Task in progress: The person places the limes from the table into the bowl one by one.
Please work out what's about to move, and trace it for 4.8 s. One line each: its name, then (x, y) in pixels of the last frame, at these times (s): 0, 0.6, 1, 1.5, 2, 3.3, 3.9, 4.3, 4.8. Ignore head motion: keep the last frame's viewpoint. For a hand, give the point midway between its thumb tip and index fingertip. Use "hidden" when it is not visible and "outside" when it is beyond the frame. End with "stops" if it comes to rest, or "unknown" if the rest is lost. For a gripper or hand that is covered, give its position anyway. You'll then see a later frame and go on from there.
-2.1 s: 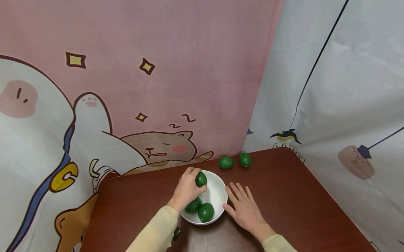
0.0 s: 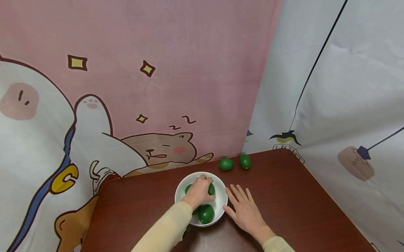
left hand: (217, 190) (218, 191) (217, 190) (216, 189) (211, 188) (196, 194) (189, 200) (185, 202) (184, 204)

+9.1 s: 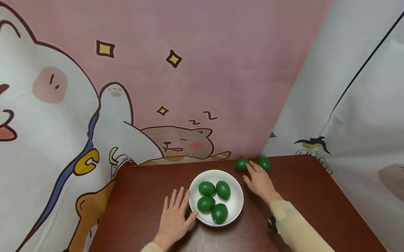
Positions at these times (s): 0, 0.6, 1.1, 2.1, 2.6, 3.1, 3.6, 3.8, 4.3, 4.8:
green lime: (242, 165) (242, 165) (242, 165) (241, 165) (242, 167) (243, 169) (244, 172) (245, 174) (247, 180) (248, 184)
right hand: (251, 170) (249, 165) (247, 164) (248, 164) (248, 167) (250, 171) (250, 174) (251, 176) (254, 181) (256, 185)

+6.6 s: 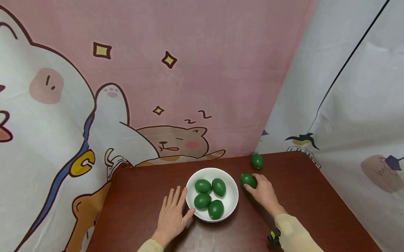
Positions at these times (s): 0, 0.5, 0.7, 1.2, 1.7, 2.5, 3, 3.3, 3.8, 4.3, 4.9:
green lime: (248, 181) (247, 181) (246, 180) (244, 179) (241, 179) (238, 180) (234, 182) (232, 184) (230, 188) (228, 190) (224, 192)
right hand: (254, 181) (252, 180) (252, 179) (249, 179) (246, 179) (242, 180) (239, 183) (237, 185) (233, 188) (231, 191) (228, 193)

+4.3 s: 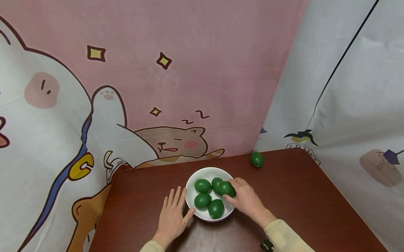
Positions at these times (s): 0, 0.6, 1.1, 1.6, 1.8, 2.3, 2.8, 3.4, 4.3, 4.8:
right hand: (231, 190) (228, 192) (226, 194) (226, 193) (226, 193) (227, 193) (230, 190) (237, 185) (245, 181) (250, 179)

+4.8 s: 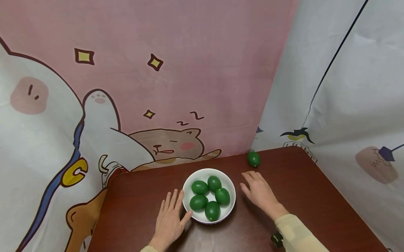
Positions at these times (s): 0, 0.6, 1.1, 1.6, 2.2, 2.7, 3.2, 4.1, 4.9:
right hand: (247, 179) (250, 176) (253, 173) (256, 169) (259, 164) (260, 161) (260, 159) stops

